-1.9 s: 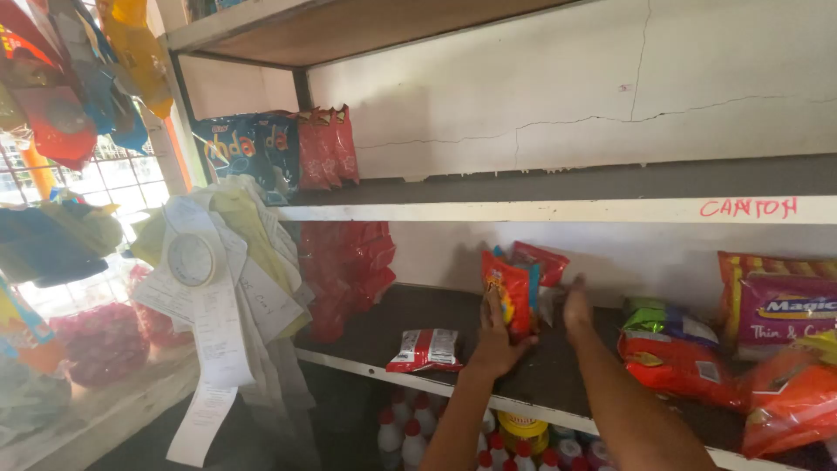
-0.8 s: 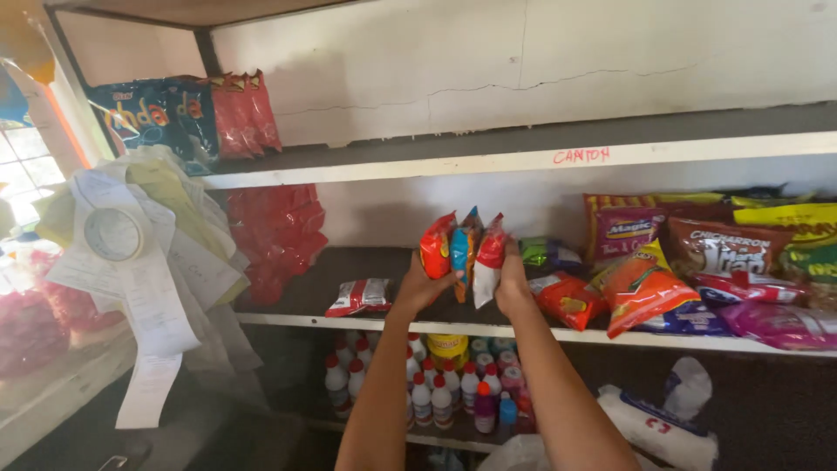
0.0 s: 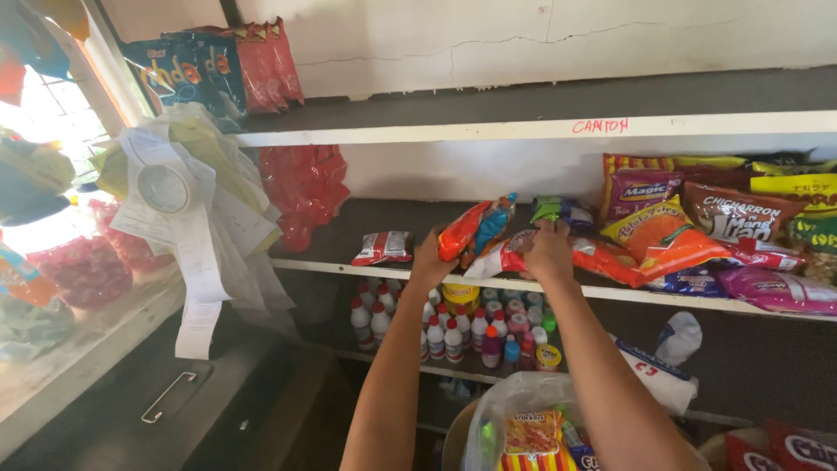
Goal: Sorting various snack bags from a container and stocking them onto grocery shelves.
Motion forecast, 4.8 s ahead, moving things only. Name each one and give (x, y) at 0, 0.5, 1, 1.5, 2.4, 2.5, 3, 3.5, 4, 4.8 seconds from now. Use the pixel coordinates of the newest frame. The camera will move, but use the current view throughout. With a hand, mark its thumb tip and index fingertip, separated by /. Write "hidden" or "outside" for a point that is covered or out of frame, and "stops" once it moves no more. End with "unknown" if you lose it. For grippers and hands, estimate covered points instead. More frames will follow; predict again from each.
red snack bag with yellow logo: (462, 232) (457, 229) (516, 342) (610, 467) outside outside stops
blue and orange snack bag: (492, 228) (514, 246) stops
red and white Rinbee snack bag: (504, 256) (519, 276) stops
red snack bag with yellow logo: (604, 260) (604, 260) (604, 260) (604, 260) (604, 260) (604, 260) (611, 294) (630, 362) (624, 453) (618, 447)
clear plastic bag of snacks: (534, 427) (534, 427) (534, 427) outside outside outside stops
left hand: (459, 257)/(449, 228) (466, 257)/(440, 232) (495, 346)/(488, 324) outside outside outside/(592, 469) (562, 329)/(577, 331) (571, 377)/(550, 350) outside/(552, 442) outside
right hand: (522, 241)/(538, 219) (531, 259)/(543, 258) (537, 336)/(538, 309) (624, 452)/(634, 417) (577, 463)/(569, 439) (595, 408)/(584, 385) (613, 373)/(605, 322) (644, 433)/(651, 394) (625, 467)/(623, 440) outside/(577, 455)

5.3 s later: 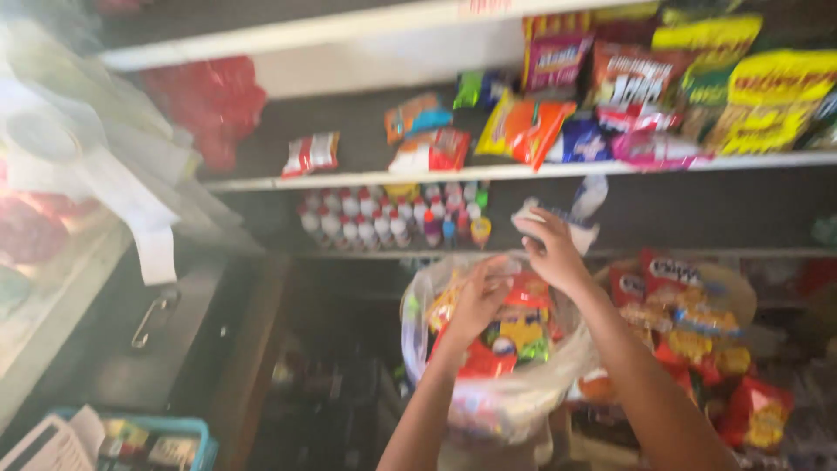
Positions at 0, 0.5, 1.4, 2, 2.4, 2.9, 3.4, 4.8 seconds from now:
yellow and orange potato fries bag: (524, 128) (524, 128) (535, 302) (546, 312) (543, 312) (547, 323) (542, 334) (565, 350)
clear plastic bag of snacks: (497, 347) (497, 347) (496, 335) (493, 337) (488, 328) (493, 327) (491, 333) (481, 367)
left hand: (508, 286)/(504, 260) (522, 205)/(525, 195) (541, 313)/(496, 259) (556, 347)/(510, 283) (547, 336)/(538, 286) (541, 390)/(534, 369) (519, 398)/(528, 387) (455, 220)/(456, 207)
right hand: (525, 241)/(519, 222) (525, 180)/(523, 155) (581, 307)/(589, 286) (606, 309)/(616, 304) (564, 321)/(564, 319) (559, 312)/(552, 291) (546, 367)/(530, 333) (464, 219)/(458, 178)

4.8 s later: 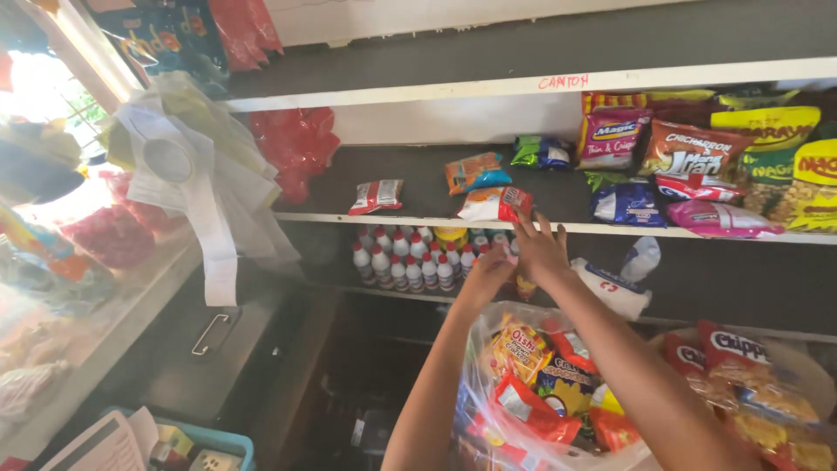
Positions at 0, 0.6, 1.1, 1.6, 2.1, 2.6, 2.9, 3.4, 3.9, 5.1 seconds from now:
red and white Rinbee snack bag: (496, 204) (530, 283) (584, 391) (555, 415) (561, 410) (565, 439) stops
magenta Classic snack bag: (722, 220) (722, 220) (722, 220) (722, 220) (722, 220) (722, 220) (722, 220) (696, 225) (714, 254) (561, 378)
clear plastic bag of snacks: (549, 392) (549, 392) (559, 405) (552, 401) (564, 403) (559, 428) (565, 416) stops
left hand: (511, 264)/(512, 252) (505, 279)/(513, 274) (565, 455)/(560, 431) (537, 450)/(555, 448) (564, 462)/(573, 419) (572, 417)/(582, 383) (635, 339)/(644, 295) (667, 265)/(698, 241) (674, 259)/(684, 240) (561, 418)/(564, 383)
right hand: (520, 265)/(517, 224) (586, 356)/(568, 326) (606, 392)/(607, 372) (573, 447)/(561, 419) (571, 414)/(558, 383) (584, 399)/(572, 363) (659, 331)/(662, 288) (727, 295)/(711, 257) (692, 283)/(772, 217) (573, 385)/(571, 369)

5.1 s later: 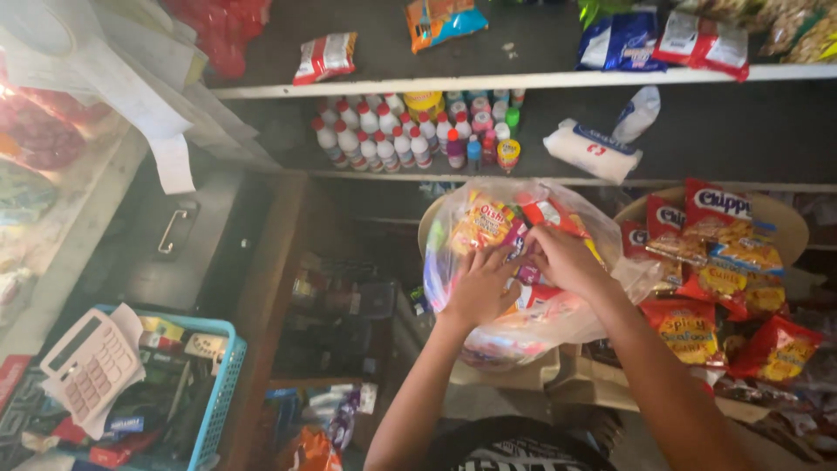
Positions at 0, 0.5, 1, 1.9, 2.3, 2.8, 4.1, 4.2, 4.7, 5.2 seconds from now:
blue and orange snack bag: (445, 21) (445, 21) (445, 21) (426, 80) (426, 74) (414, 56) stops
magenta Classic snack bag: (521, 251) (500, 252) (500, 252) (500, 252) (500, 252) (500, 252) (500, 252) (500, 252) (500, 252) hidden
small red and silver snack packet: (324, 58) (324, 58) (324, 58) (324, 58) (326, 62) (363, 88) (345, 61) stops
blue and green snack packet: outside outside outside outside outside outside (497, 24) (500, 40) (479, 63) (450, 75)
blue and green snack packet: (620, 38) (620, 38) (620, 38) (620, 38) (620, 38) (620, 38) (549, 65) (540, 64) (558, 67) (545, 48)
left hand: (519, 286)/(523, 255) (450, 191)/(446, 152) (417, 68)/(396, 35) (395, 91)/(374, 46) (332, 68)/(332, 63) (425, 70)/(411, 49) (499, 53)/(491, 1) (489, 54)/(493, 18) (459, 62)/(467, 44) (491, 44)/outside
right hand: (533, 257)/(531, 242) (494, 177)/(481, 155) (464, 67)/(471, 30) (460, 59)/(461, 45) (464, 53)/(462, 37) (509, 56)/(508, 38) (543, 37)/(521, 26) (556, 43)/(524, 36) (568, 74)/(558, 38) (594, 33)/(594, 4)

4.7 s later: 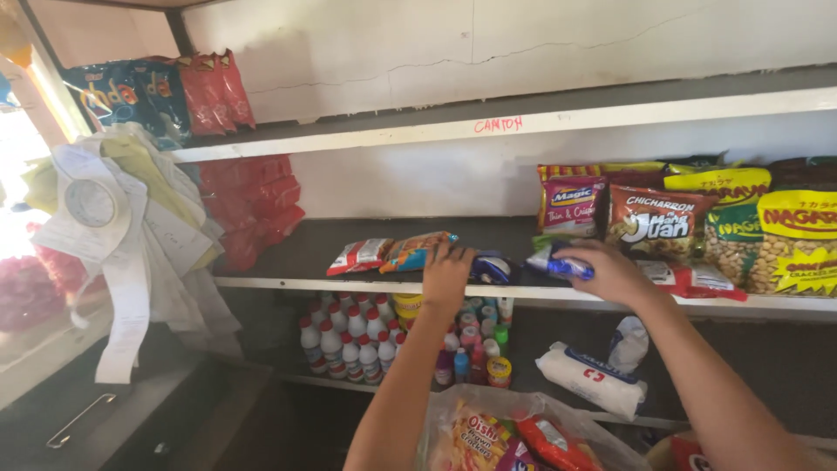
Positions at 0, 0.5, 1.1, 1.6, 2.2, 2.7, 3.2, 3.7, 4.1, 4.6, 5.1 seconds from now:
blue and green snack packet: (481, 267) (452, 272) (452, 272) (452, 272) (452, 272) (452, 272) (452, 272) (426, 273) (415, 262) (413, 263) (413, 246)
blue and green snack packet: (560, 262) (543, 238) (543, 238) (543, 238) (543, 238) (543, 238) (543, 238) (478, 241) (475, 239) (473, 250) (480, 264)
magenta Magic Thin & Crispy bag: (572, 207) (572, 207) (583, 197) (584, 208) (610, 211) (598, 218) (599, 214) (619, 239) stops
striped Oishi prawn crackers bag: (564, 173) (564, 173) (564, 173) (529, 184) (473, 225) stops
orange and white snack bag: hidden hidden hidden (587, 164) (574, 174) (521, 210) (514, 211) (523, 220) (504, 215) (502, 226) (536, 256)
left hand: (462, 266)/(469, 252) (492, 253)/(501, 219) (567, 233)/(524, 212) (585, 207)/(527, 193) (582, 204)/(548, 188) (579, 211)/(549, 197) (564, 237)/(540, 204) (506, 271)/(492, 237) (502, 271)/(496, 241) (497, 279)/(490, 245) (477, 272)/(479, 248)
right hand: (570, 285)/(556, 254) (588, 254)/(584, 233) (575, 212)/(621, 198) (627, 176)/(612, 184) (610, 206)/(597, 203) (581, 214)/(563, 219) (564, 239)/(564, 204) (530, 239)/(524, 207) (513, 240)/(498, 210) (519, 259)/(514, 252) (572, 254)/(566, 263)

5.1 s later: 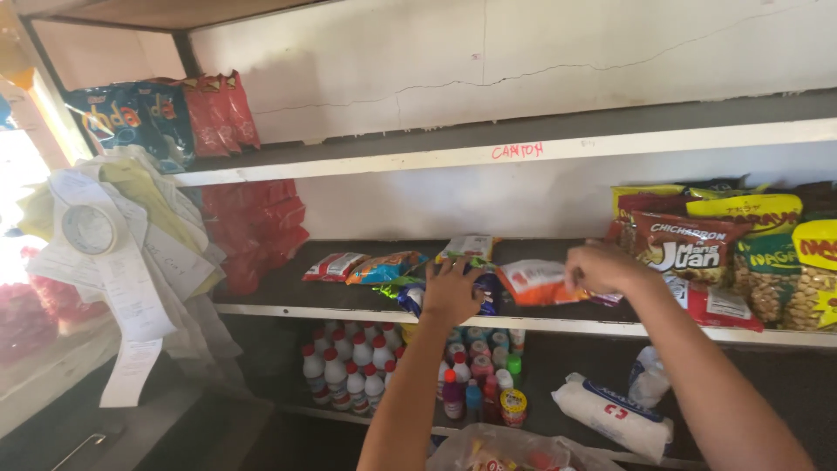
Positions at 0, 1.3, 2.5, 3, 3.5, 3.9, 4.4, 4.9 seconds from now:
striped Oishi prawn crackers bag: (469, 249) (502, 235) (557, 348) (588, 458) outside outside outside outside
orange and white snack bag: (540, 281) (559, 282) (559, 282) (559, 282) (559, 282) (559, 282) (559, 282) (568, 281)
clear plastic bag of snacks: (510, 450) (510, 450) (510, 450) (510, 450) outside outside outside outside
left hand: (477, 293)/(479, 268) (477, 279)/(476, 251) (521, 319)/(509, 310) (544, 439)/(519, 408) outside outside (512, 447)/(516, 411) (564, 347)/(574, 315)
right hand: (575, 274)/(568, 284) (529, 225)/(526, 221) (603, 377)/(625, 306) (603, 470)/(616, 405) outside outside (588, 402)/(574, 384) (614, 353)/(596, 312)

